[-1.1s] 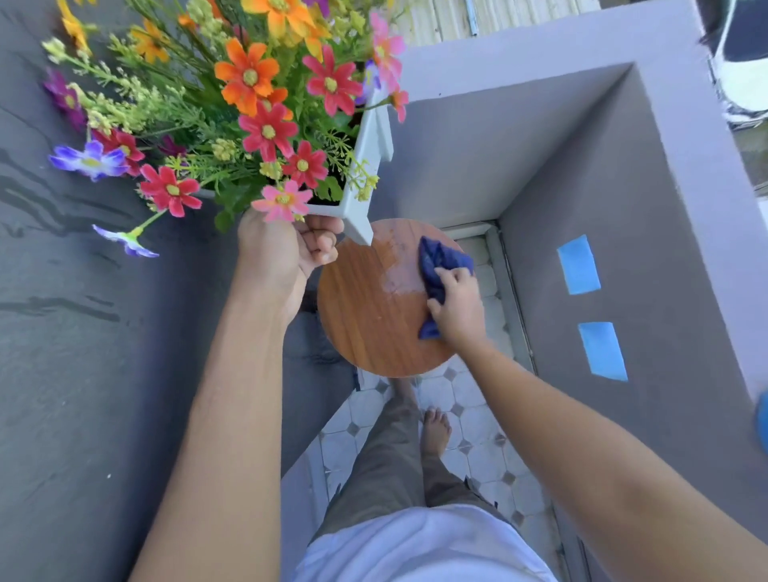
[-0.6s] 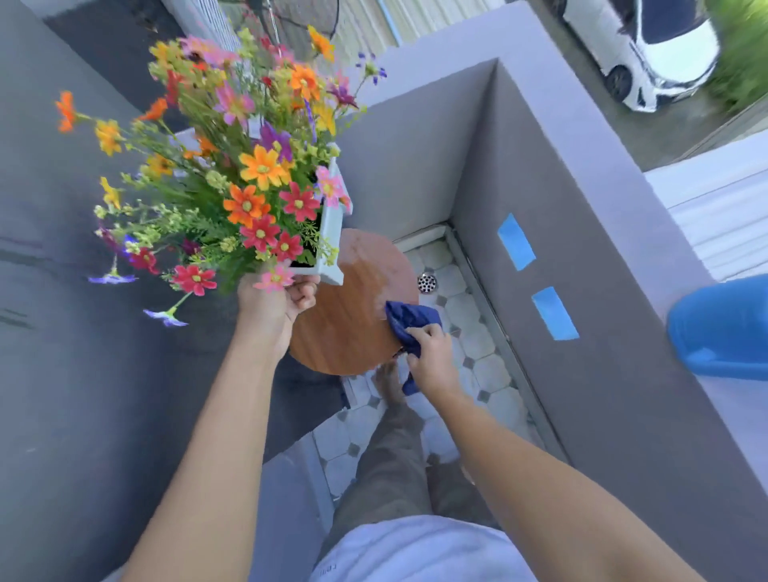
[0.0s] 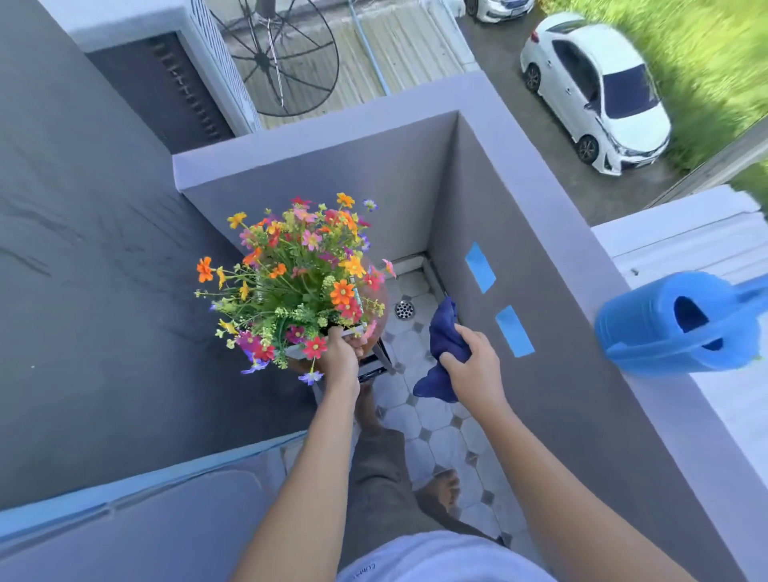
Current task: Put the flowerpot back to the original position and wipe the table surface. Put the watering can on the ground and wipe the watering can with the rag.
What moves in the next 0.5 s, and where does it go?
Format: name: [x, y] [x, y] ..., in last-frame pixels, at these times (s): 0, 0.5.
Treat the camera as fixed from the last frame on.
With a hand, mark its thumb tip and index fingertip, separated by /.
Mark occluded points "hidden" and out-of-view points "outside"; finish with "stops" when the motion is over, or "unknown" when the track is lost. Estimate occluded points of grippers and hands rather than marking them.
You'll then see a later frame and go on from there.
dark blue rag: [444, 344] [575, 313]
left hand: [342, 333]/[354, 338] [445, 299]/[451, 305]
right hand: [450, 355]/[449, 328] [571, 328]/[585, 299]

